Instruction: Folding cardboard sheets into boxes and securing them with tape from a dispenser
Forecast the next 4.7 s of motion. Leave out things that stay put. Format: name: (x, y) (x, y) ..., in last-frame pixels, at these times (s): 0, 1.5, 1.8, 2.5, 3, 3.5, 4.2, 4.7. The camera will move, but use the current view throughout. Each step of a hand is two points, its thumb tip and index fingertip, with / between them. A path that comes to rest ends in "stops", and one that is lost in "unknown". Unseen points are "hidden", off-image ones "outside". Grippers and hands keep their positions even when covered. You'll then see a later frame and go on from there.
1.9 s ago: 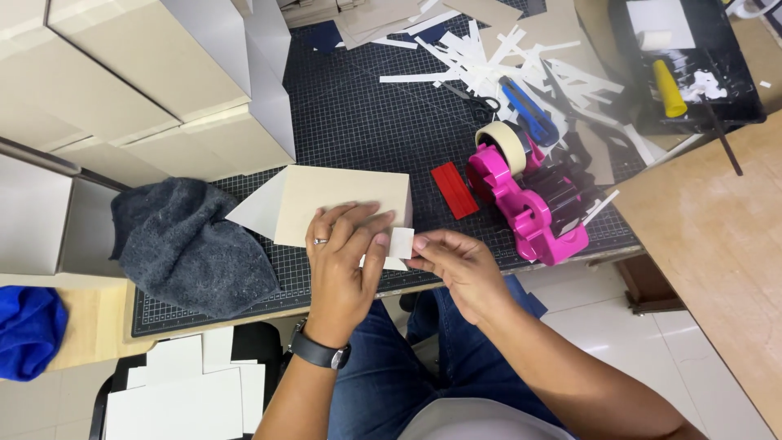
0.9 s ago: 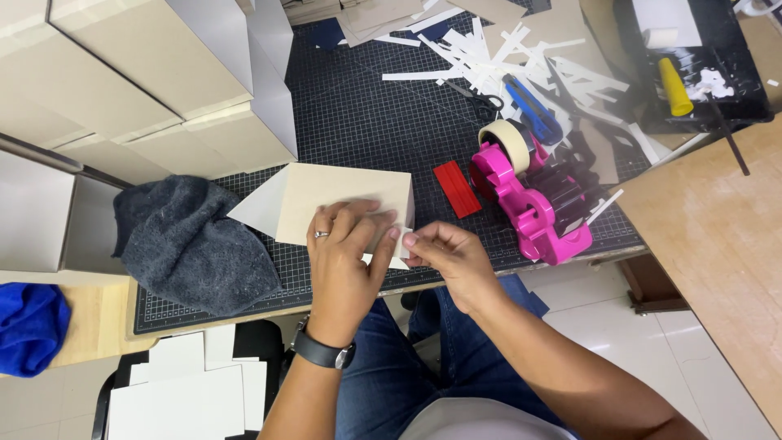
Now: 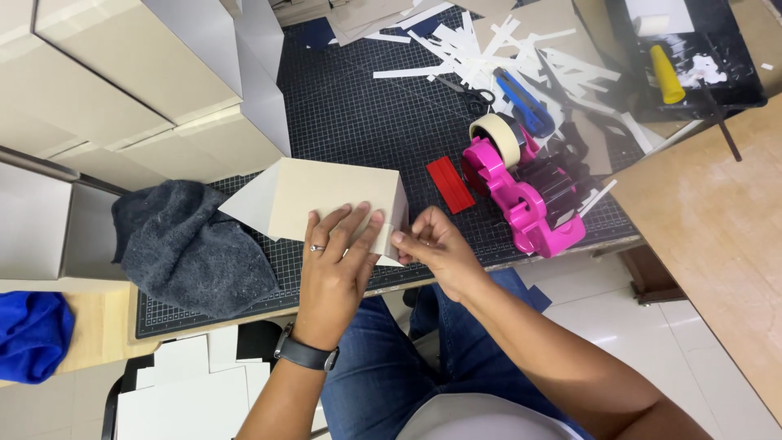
piece of masking tape: hidden hidden hidden (536, 206) (548, 204) (428, 193) (397, 186) (396, 187)
left hand: (384, 248)/(383, 217) (374, 198)/(391, 175) (375, 200)/(393, 169) (375, 199)/(393, 177) (374, 196)/(393, 176) (371, 195)/(389, 176) (387, 187)/(388, 173) (392, 176)/(386, 171)
right hand: (396, 236)/(410, 232) (587, 149)/(567, 151) (566, 142)/(554, 151) (546, 159)/(541, 162) (554, 193)/(563, 188) (445, 197)/(438, 191) (411, 188)/(402, 185) (411, 188)/(404, 186)

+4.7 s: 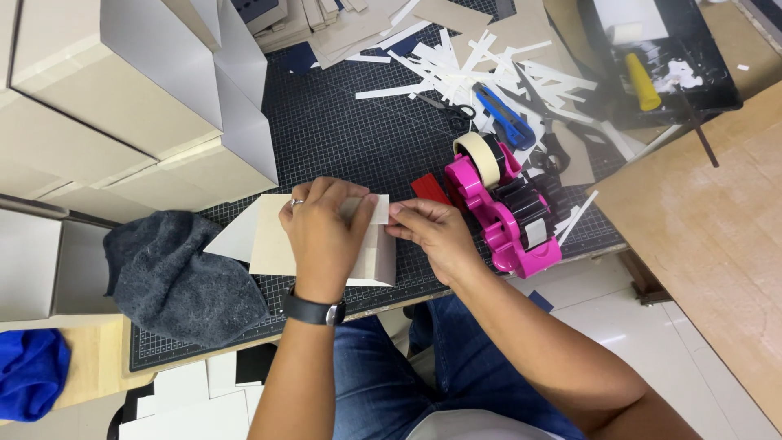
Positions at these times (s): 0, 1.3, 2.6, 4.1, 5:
piece of masking tape: (535, 232) (535, 232) (535, 241) (377, 237) (379, 237)
left hand: (372, 200)/(366, 195) (384, 232)/(369, 210) (356, 232)/(358, 217) (367, 233)/(361, 217) (384, 236)/(367, 220)
right hand: (392, 209)/(386, 207) (380, 199)/(389, 200) (541, 239)/(546, 235) (392, 237)/(389, 233) (387, 234)/(405, 231)

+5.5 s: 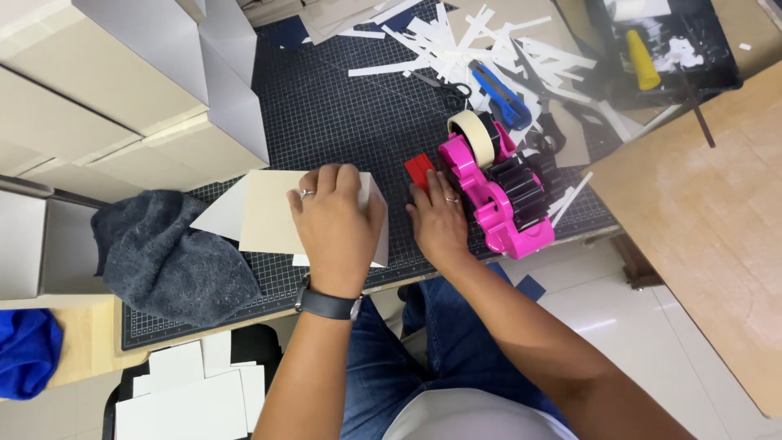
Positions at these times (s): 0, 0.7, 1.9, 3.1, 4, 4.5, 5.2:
beige folded cardboard box: (303, 215) (300, 223) (297, 218) (270, 232) (288, 250) (287, 252) (293, 230)
red plastic scraper: (422, 172) (408, 197) (347, 213) (279, 243) (309, 141) (266, 187) (243, 311)
left hand: (370, 200)/(357, 190) (357, 309)/(360, 311) (387, 224)/(386, 225) (343, 268)/(344, 230) (325, 288)/(327, 261) (319, 288)/(314, 250) (342, 287)/(339, 254)
right hand: (409, 208)/(412, 187) (421, 216)/(416, 180) (368, 218)/(343, 195) (312, 246)/(290, 219) (327, 153)/(324, 94) (301, 192)/(279, 142) (275, 299)/(232, 294)

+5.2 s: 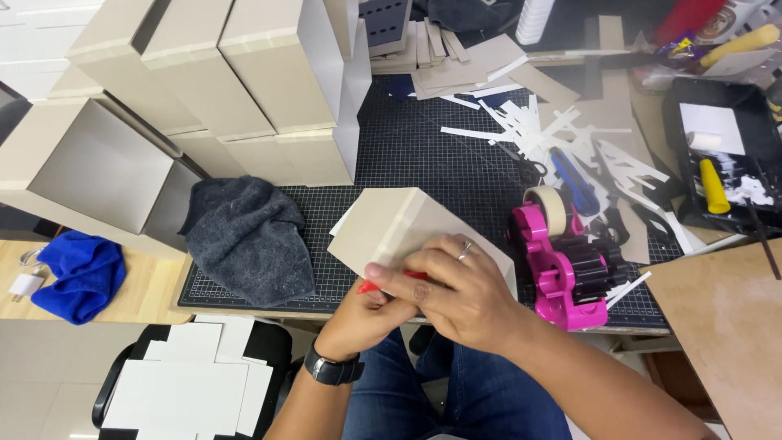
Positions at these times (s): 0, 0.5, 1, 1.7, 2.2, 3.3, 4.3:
beige folded cardboard box: (409, 238) (419, 270) (407, 242) (358, 216) (370, 239) (373, 239) (388, 205)
red plastic scraper: (389, 282) (503, 176) (491, 239) (483, 236) (482, 235) (492, 246) (492, 246)
left hand: (422, 301)/(430, 272) (426, 311)/(437, 285) (442, 295)/(448, 297) (430, 272)/(430, 274) (430, 285)/(431, 248) (432, 291)/(433, 264) (331, 201)/(347, 153)
right hand: (400, 285)/(370, 270) (501, 178)/(516, 136) (492, 236)/(503, 202) (486, 250)/(479, 227) (486, 248)/(479, 227) (450, 302)/(457, 263) (480, 193)/(477, 184)

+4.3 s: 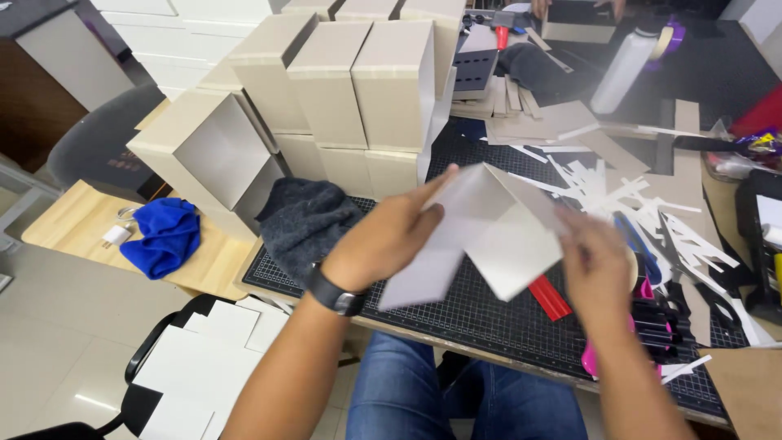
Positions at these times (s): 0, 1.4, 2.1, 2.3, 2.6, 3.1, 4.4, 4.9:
beige folded cardboard box: (477, 226) (468, 251) (468, 259) (463, 263) (461, 265) (464, 262) (457, 261) (457, 260)
long thin glue brush: outside outside outside outside outside outside (632, 365) (607, 349)
left hand: (440, 209)/(456, 174) (520, 304)/(527, 271) (535, 269)/(525, 262) (529, 257)/(519, 252) (525, 248)/(510, 259) (528, 244)/(513, 258) (543, 226)/(530, 252) (541, 224)/(528, 252)
right hand: (559, 233)/(558, 224) (514, 319)/(505, 309) outside outside outside outside (616, 351)/(596, 337) (589, 331)/(573, 320)

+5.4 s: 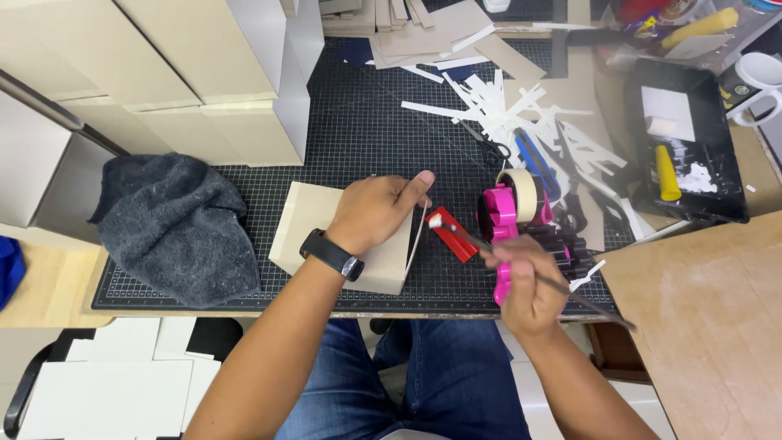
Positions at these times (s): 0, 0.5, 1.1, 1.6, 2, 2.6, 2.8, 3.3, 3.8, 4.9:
beige folded cardboard box: (345, 240) (350, 240) (354, 241) (354, 240) (353, 240) (352, 241) (353, 242) (356, 240) (358, 243) (361, 238)
pink tape dispenser: (519, 232) (519, 232) (519, 232) (519, 232) (519, 232) (519, 232) (519, 232) (526, 248) (562, 251) (562, 251)
long thin glue brush: (533, 274) (504, 280) (526, 262) (528, 250) (522, 303) (514, 335) (527, 288) (590, 236) (720, 215) hidden
left hand: (429, 175)/(418, 213) (434, 170)/(420, 216) (432, 170)/(430, 211) (431, 170)/(427, 211) (428, 169)/(432, 210) (427, 166)/(431, 208) (429, 168)/(432, 211) (430, 168)/(434, 213) (438, 203)/(438, 234) (455, 255)/(419, 261)
right hand: (522, 262)/(493, 253) (510, 280)/(482, 272) (508, 253)/(482, 246) (520, 239)/(495, 234) (511, 293)/(484, 285) (488, 324)/(468, 310) (519, 279)/(490, 268) (583, 218)/(559, 207) (727, 193)/(731, 193) (445, 295)/(484, 248)

